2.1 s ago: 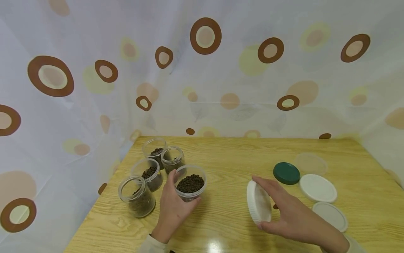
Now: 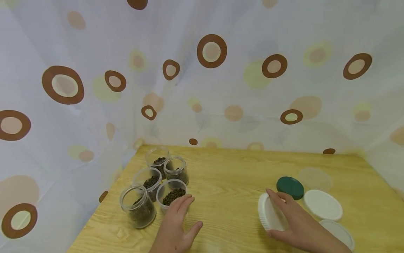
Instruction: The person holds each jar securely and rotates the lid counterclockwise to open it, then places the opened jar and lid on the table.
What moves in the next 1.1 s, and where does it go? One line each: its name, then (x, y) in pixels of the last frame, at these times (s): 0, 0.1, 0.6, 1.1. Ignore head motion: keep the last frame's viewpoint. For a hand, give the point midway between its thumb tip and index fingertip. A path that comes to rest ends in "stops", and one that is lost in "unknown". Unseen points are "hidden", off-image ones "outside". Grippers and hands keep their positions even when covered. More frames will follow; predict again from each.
white ribbed lid: (270, 213) (272, 212) (281, 211) (285, 210)
left hand: (203, 205) (207, 206) (212, 210) (213, 214)
right hand: (268, 207) (270, 206) (279, 205) (286, 208)

